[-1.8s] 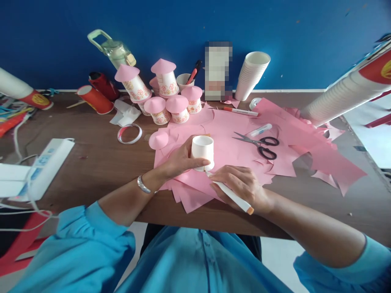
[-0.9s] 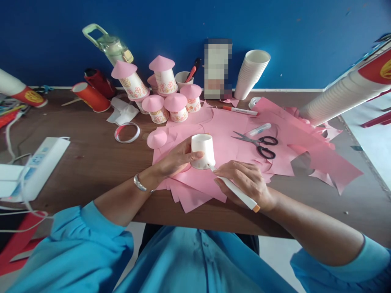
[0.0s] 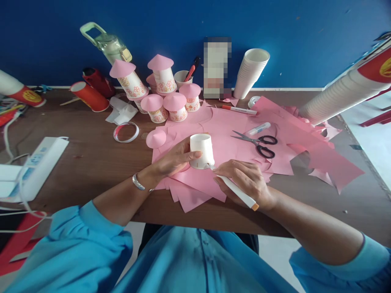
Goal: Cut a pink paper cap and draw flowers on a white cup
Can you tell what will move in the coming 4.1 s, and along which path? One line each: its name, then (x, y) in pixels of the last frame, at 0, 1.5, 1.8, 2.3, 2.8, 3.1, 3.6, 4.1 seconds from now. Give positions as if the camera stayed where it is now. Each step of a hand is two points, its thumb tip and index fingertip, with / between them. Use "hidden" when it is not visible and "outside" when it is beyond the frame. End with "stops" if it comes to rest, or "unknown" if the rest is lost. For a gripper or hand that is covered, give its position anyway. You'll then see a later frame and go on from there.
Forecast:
left hand: (206, 153)/(211, 132) (205, 152)/(211, 136) (205, 154)/(212, 139) (203, 154)/(211, 137) (204, 155)/(212, 138) (204, 154)/(211, 138) (206, 163)/(207, 139) (205, 154)/(211, 137)

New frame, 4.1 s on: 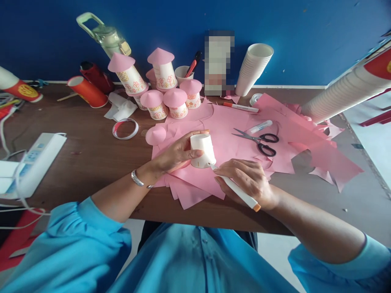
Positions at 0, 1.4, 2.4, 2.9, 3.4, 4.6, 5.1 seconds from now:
white marker with orange end: (238, 191) (230, 192) (238, 194) (236, 193) (232, 195) (238, 196) (235, 195)

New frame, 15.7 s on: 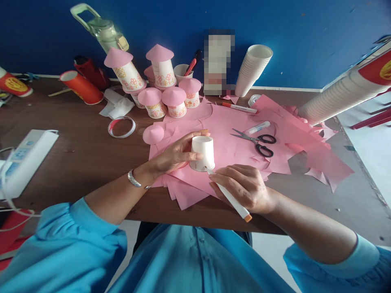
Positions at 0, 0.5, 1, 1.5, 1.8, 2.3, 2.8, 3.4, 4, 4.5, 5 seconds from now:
white paper cup: (202, 154) (202, 154) (202, 153) (199, 146) (204, 148) (205, 148) (207, 146) (203, 143) (205, 146) stops
white marker with orange end: (230, 198) (230, 197) (233, 201) (240, 169) (233, 173) (230, 174) (230, 173) (248, 188) (243, 193) (239, 193) (238, 192)
left hand: (204, 158)/(210, 134) (203, 158)/(211, 134) (203, 156)/(211, 133) (194, 143)/(206, 132) (197, 144)/(210, 135) (200, 145)/(215, 129) (206, 167)/(217, 142) (209, 167)/(211, 143) (213, 169)/(211, 144) stops
right hand: (212, 180)/(212, 181) (212, 181)/(211, 181) (214, 183)/(211, 184) (225, 163)/(222, 158) (223, 162)/(218, 164) (221, 166)/(215, 164) (223, 167)/(214, 164) (226, 173)/(225, 169) (219, 177)/(219, 176) (217, 176)/(216, 174) (217, 176)/(214, 174)

